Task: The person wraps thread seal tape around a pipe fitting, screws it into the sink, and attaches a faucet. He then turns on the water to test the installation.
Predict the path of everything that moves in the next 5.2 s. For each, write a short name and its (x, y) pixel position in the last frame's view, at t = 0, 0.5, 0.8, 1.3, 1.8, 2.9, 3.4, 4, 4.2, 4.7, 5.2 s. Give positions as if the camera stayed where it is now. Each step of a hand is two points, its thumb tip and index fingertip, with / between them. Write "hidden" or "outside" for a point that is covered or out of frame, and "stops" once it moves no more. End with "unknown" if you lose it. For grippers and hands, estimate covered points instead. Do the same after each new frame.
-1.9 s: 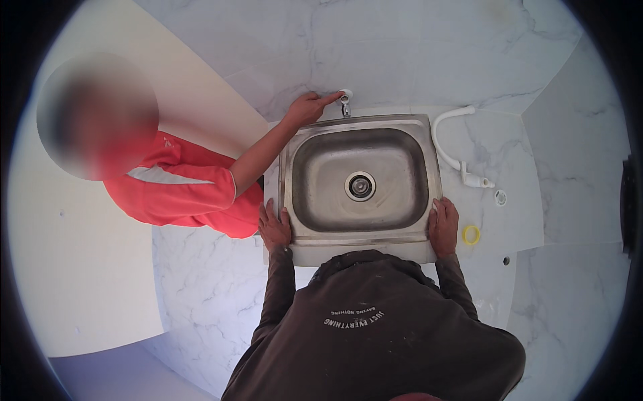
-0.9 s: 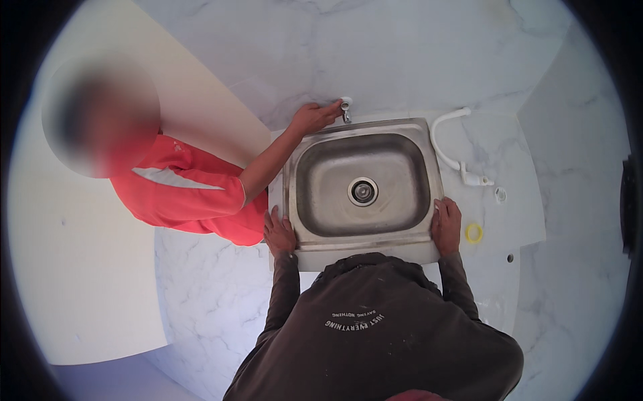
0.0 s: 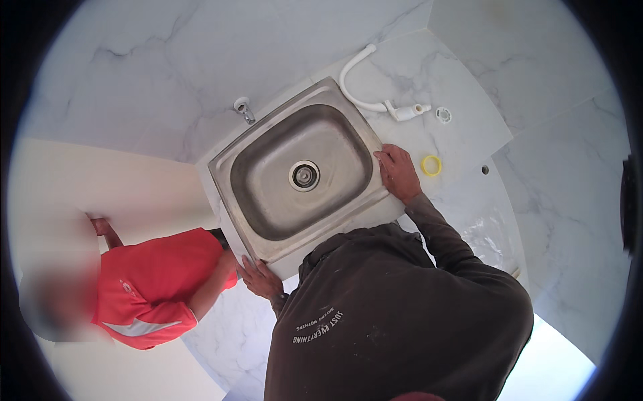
left hand: (258, 261)/(243, 257) (254, 263)/(241, 252) (253, 261)/(239, 250) (255, 255)/(240, 245) (251, 252)/(237, 242) stops

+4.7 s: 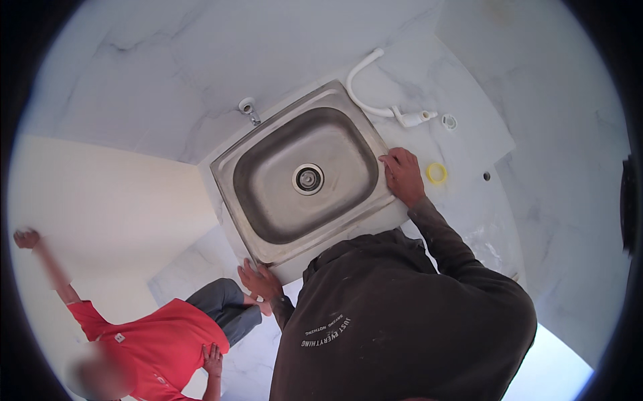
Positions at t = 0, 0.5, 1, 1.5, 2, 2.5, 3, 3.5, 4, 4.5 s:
chrome gooseneck faucet spout: hidden hidden hidden hidden hidden (488, 325) (488, 325) (488, 325) (488, 325) (482, 312)
left hand: (257, 263)/(242, 257) (251, 128)/(235, 133) (250, 111)/(253, 114) (245, 121)/(253, 118) (260, 118)/(252, 118) (246, 120)/(236, 124) (273, 204)/(275, 189) (332, 239)/(341, 224) (346, 270)/(351, 258) (353, 315)/(354, 307)
right hand: (388, 167)/(383, 159) (389, 166)/(384, 157) (390, 165)/(386, 157) (391, 163)/(386, 157) (391, 163)/(386, 156) (382, 166)/(378, 157) (514, 242)/(519, 235) (445, 329)/(448, 328) (468, 341)/(467, 346) (469, 331)/(471, 334)

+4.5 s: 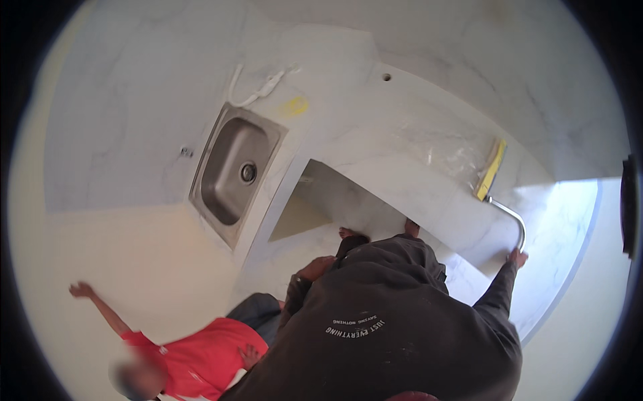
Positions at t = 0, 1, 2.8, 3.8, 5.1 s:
chrome gooseneck faucet spout: (515, 217) (331, 33) (164, 119) (167, 112) (166, 111)
left hand: (336, 268)/(340, 261) (251, 220)/(258, 215) (191, 150)/(188, 150) (193, 146)/(191, 145) (193, 144)/(191, 143)
right hand: (516, 248)/(522, 250) (358, 32)/(359, 28) (147, 129)/(153, 124) (147, 124)/(156, 117) (142, 140)/(148, 131)

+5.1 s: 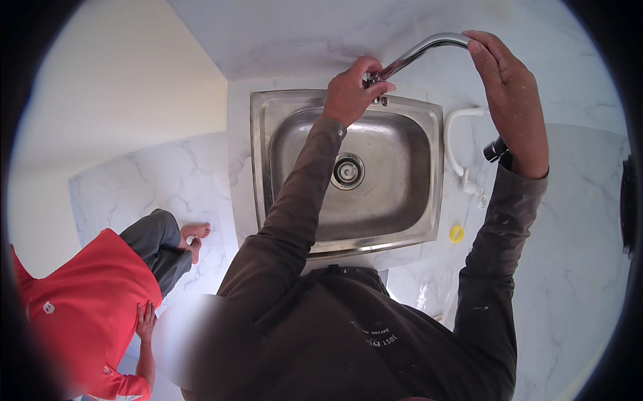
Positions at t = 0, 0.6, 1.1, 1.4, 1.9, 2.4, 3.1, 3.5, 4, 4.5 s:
chrome gooseneck faucet spout: (464, 41) (494, 86) (461, 49) (466, 50) (472, 55) (476, 61) (481, 63) (485, 65) (488, 66) (480, 68)
left hand: (387, 84)/(378, 68) (525, 166)/(535, 117) (502, 143)/(497, 134) (511, 142)/(504, 131) (514, 148)/(505, 140) (516, 155)/(503, 144) (515, 164)/(502, 153) (521, 160)/(508, 149) (522, 164)/(508, 156) (512, 165)/(499, 156)
right hand: (476, 43)/(472, 41) (477, 71)/(456, 41) (377, 82)/(371, 68) (372, 81)/(378, 70) (379, 88)/(377, 75) (372, 87)/(374, 73) (375, 89)/(378, 71) (376, 90)/(381, 74) (377, 88)/(381, 73) (374, 92)/(374, 80)

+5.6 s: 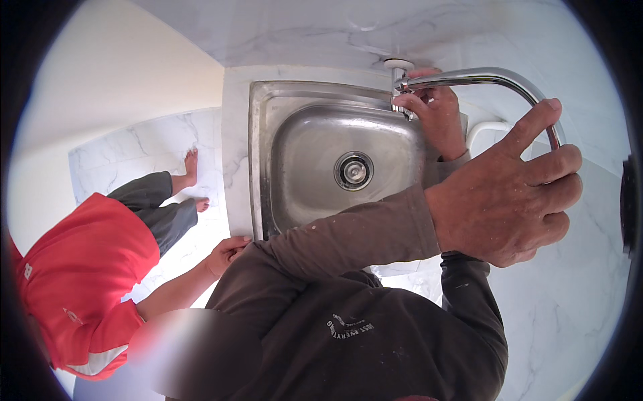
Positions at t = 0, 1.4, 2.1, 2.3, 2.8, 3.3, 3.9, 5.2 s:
chrome gooseneck faucet spout: (530, 90) (541, 122) (541, 126) (541, 126) (542, 132) (551, 126) (560, 122) (547, 130)
left hand: (542, 233)/(531, 220) (407, 102)/(401, 84) (335, 86)/(338, 84) (349, 92)/(352, 90) (400, 96)/(400, 86) (386, 101)/(401, 108) (395, 96)/(407, 110) (420, 109)/(404, 85)
right hand: (398, 91)/(405, 73) (416, 95)/(409, 82) (412, 115)/(388, 108) (406, 115)/(381, 114) (410, 98)/(411, 82) (410, 100)/(407, 84) (411, 100)/(410, 77) (432, 141)/(431, 127)

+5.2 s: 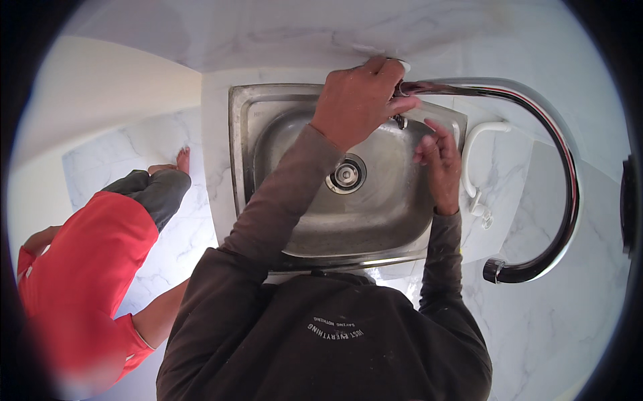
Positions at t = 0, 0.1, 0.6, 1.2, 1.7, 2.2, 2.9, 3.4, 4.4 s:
chrome gooseneck faucet spout: (551, 120) (556, 120) (542, 139) (560, 183) (550, 156) (525, 130) (556, 177) stops
small chrome tap handle: (400, 121) (400, 121) (400, 121) (400, 121) (400, 121) (400, 121) (400, 121) (377, 95) (376, 104)
left hand: (412, 104)/(394, 79) (413, 103)/(398, 81) (410, 105)/(383, 80) (368, 84)/(346, 69) (364, 72)/(323, 77) (363, 64)/(328, 64) (279, 212)/(299, 200) (276, 244)/(286, 239) (280, 244)/(288, 239)
right hand: (427, 138)/(425, 123) (420, 150)/(418, 137) (419, 185)/(418, 172) (421, 241)/(426, 232) (420, 238)/(425, 229) (423, 237)/(431, 232) (430, 218)/(432, 205) (384, 71)/(351, 64) (354, 72)/(349, 77)

